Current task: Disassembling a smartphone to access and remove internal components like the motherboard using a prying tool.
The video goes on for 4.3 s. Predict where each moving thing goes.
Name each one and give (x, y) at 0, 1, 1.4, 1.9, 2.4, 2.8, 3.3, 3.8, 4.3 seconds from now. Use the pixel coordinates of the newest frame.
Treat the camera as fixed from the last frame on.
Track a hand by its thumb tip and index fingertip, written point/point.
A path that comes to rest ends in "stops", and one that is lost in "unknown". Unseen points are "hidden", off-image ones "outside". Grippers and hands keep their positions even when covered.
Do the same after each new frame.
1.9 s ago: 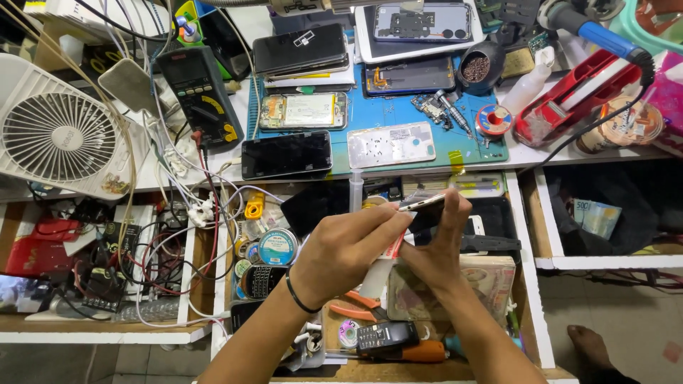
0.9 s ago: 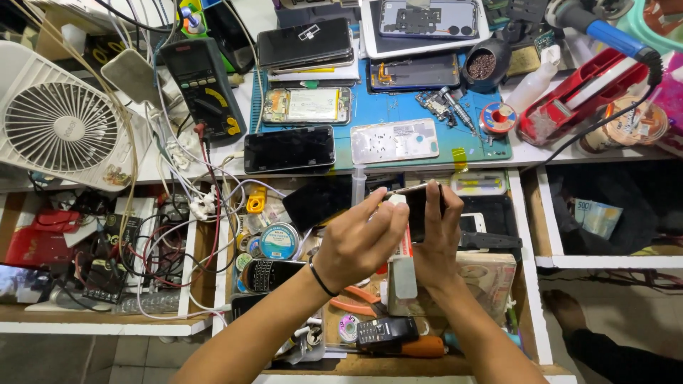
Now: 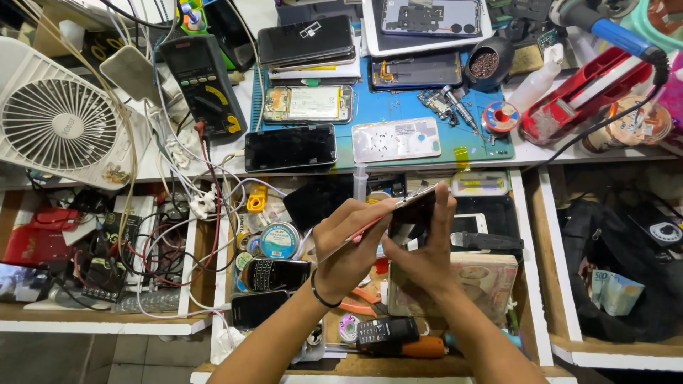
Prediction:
smartphone with red-lettered black battery: (413, 214) (428, 209) (415, 213) (415, 208) (416, 215) (419, 213) (417, 215) (410, 210) (404, 215)
flat metal prying tool with red label: (352, 238) (395, 267) (375, 240) (367, 273) (374, 252) (373, 254) (397, 256) (409, 218) hidden
left hand: (388, 214)/(393, 204) (408, 216)/(421, 214) (394, 216)/(409, 205) (390, 234)/(403, 229) (403, 227)/(412, 214) (405, 235)/(413, 214) (406, 215)/(415, 212) (400, 201)/(406, 194) (397, 194)/(403, 196)
right hand: (388, 236)/(449, 186) (386, 235)/(458, 193) (391, 229)/(444, 189) (387, 228)/(442, 182) (389, 233)/(447, 192) (393, 233)/(449, 191) (381, 231)/(436, 188) (381, 233)/(429, 180) (385, 233)/(420, 183)

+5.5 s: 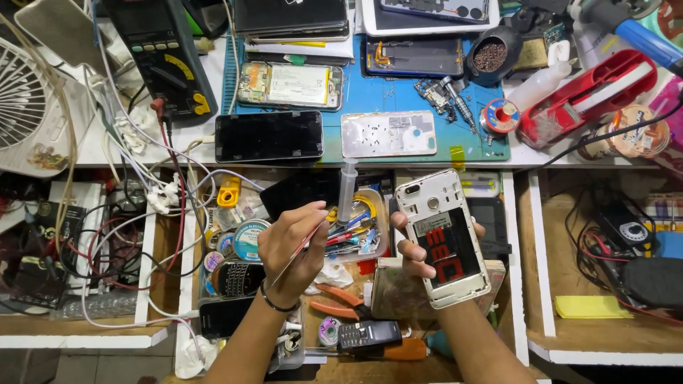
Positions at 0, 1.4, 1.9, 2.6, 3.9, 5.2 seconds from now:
smartphone with red-lettered black battery: (442, 239) (362, 344) (389, 331) (410, 227) (391, 247) (397, 242)
white phone midframe: (442, 239) (362, 344) (389, 331) (410, 227) (391, 247) (397, 242)
precision screwdriver: (460, 105) (460, 105) (428, 124) (346, 176) (356, 206) hidden
left hand: (326, 221)/(327, 216) (395, 185)/(394, 185) (472, 102)/(465, 114) (330, 186)/(338, 162) (365, 214)/(354, 189) (396, 184)/(359, 169)
right hand: (485, 226)/(402, 215) (356, 346)/(313, 347) (364, 325)/(325, 312) (429, 219)/(392, 182) (400, 240)/(374, 221) (405, 229)/(374, 202)

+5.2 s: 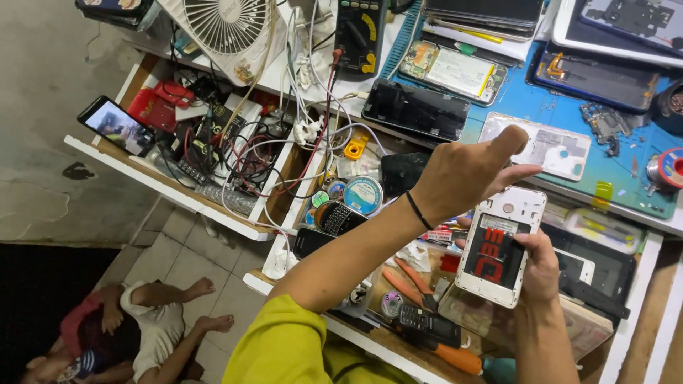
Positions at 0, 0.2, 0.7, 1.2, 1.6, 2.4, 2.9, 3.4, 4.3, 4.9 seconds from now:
smartphone with red-lettered black battery: (499, 245) (506, 244) (499, 243) (503, 242) (511, 241) (511, 243) (493, 248) (516, 242) (519, 238) (526, 236)
white phone midframe: (499, 245) (506, 244) (499, 243) (503, 242) (511, 241) (511, 243) (493, 248) (516, 242) (519, 238) (526, 236)
precision screwdriver: hidden hidden (533, 173) (539, 172) (538, 172) hidden hidden (568, 173) (564, 174) (574, 166)
left hand: (539, 180)/(511, 152) (549, 202)/(530, 165) (549, 198)/(547, 153) (543, 197)/(558, 152) (526, 188)/(561, 160) (517, 195)/(561, 200) (523, 206)/(579, 203) (579, 204)/(559, 168) (554, 189)/(568, 152) (548, 175)/(586, 151)
right hand: (517, 234)/(489, 201) (526, 233)/(489, 222) (512, 236)/(503, 215) (515, 235)/(504, 214) (524, 231)/(511, 209) (519, 240)/(507, 216) (506, 243)/(498, 225) (524, 241)/(517, 219) (562, 219)/(522, 197) (570, 222)/(523, 193)

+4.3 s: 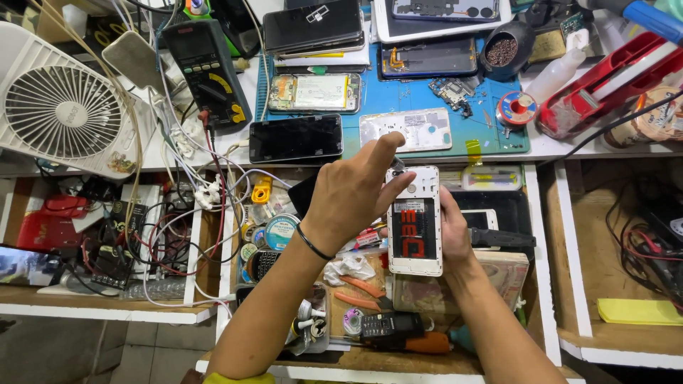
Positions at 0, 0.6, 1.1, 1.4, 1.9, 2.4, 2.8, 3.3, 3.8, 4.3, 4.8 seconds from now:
smartphone with red-lettered black battery: (414, 222) (420, 217) (464, 199) (439, 205) (439, 208) (438, 210) (430, 212) (424, 215) (416, 219) stops
white phone midframe: (414, 222) (420, 217) (464, 199) (439, 205) (439, 208) (438, 210) (430, 212) (424, 215) (416, 219) stops
precision screwdriver: (397, 166) (399, 157) (354, 217) hidden hidden hidden hidden hidden hidden hidden hidden
left hand: (408, 176)/(400, 143) (398, 166)/(410, 138) (366, 227)/(352, 222) (431, 259)/(405, 204) (443, 259)/(418, 202) (440, 262)/(410, 201) (437, 266)/(401, 209) (413, 251)/(383, 207) (393, 237)/(380, 207) stops
right hand: (438, 192)/(402, 186) (448, 190)/(403, 181) (502, 172)/(463, 150) (481, 183)/(449, 153) (488, 191)/(461, 154) (480, 192)/(459, 155) (472, 190)/(449, 158) (456, 187)/(429, 164) (447, 195)/(421, 178) (445, 191)/(417, 176) (442, 189)/(414, 176)

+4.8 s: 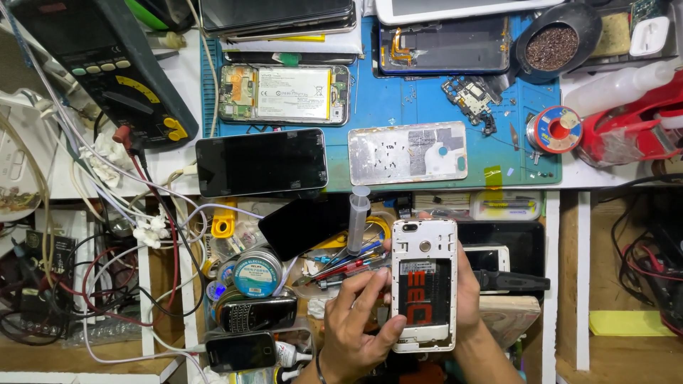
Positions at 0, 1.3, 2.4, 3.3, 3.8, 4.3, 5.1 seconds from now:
smartphone with red-lettered black battery: (424, 286) (419, 285) (420, 282) (426, 288) (423, 292) (399, 305) (435, 318)
white phone midframe: (424, 286) (419, 285) (420, 282) (426, 288) (423, 292) (399, 305) (435, 318)
left hand: (400, 318)/(381, 271) (390, 301)/(376, 263) (394, 303)/(380, 261) (390, 313)/(383, 264) (374, 301)/(368, 263) (421, 347)/(405, 268) (468, 368)/(451, 316)
right hand: (455, 241)/(418, 215) (460, 249)/(420, 218) (448, 238)/(411, 211) (440, 236)/(401, 220) (441, 241)/(402, 230) (426, 308)/(403, 246) (441, 364)/(473, 271)

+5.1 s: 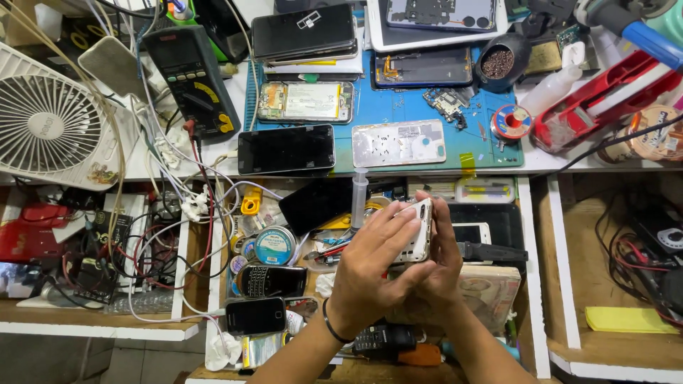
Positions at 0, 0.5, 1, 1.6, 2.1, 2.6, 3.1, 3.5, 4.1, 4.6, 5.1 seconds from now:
smartphone with red-lettered black battery: (411, 234) (429, 244) (428, 238) (426, 232) (431, 235) (429, 231) (431, 219) (432, 228) (433, 229) (486, 216) (476, 217)
white phone midframe: (411, 234) (429, 244) (428, 238) (426, 232) (431, 235) (429, 231) (433, 217) (434, 224) (359, 204) (357, 235) (359, 239)
left hand: (435, 266)/(419, 223) (460, 272)/(439, 236) (457, 267)/(442, 232) (444, 261)/(443, 229) (453, 287)/(423, 211) (434, 273)/(433, 233) (434, 260)/(430, 227) (436, 268)/(429, 230) (355, 253)/(344, 212) (341, 269)/(345, 230) (345, 277)/(351, 232)
right hand: (417, 272)/(441, 204) (460, 213)/(423, 203) (458, 215)/(427, 198) (434, 243)/(453, 220) (467, 235)/(459, 184) (470, 225)/(465, 184) (446, 223)/(412, 189) (458, 219)/(415, 187) (470, 205)/(451, 170) (518, 192)/(505, 156) (509, 192)/(495, 155)

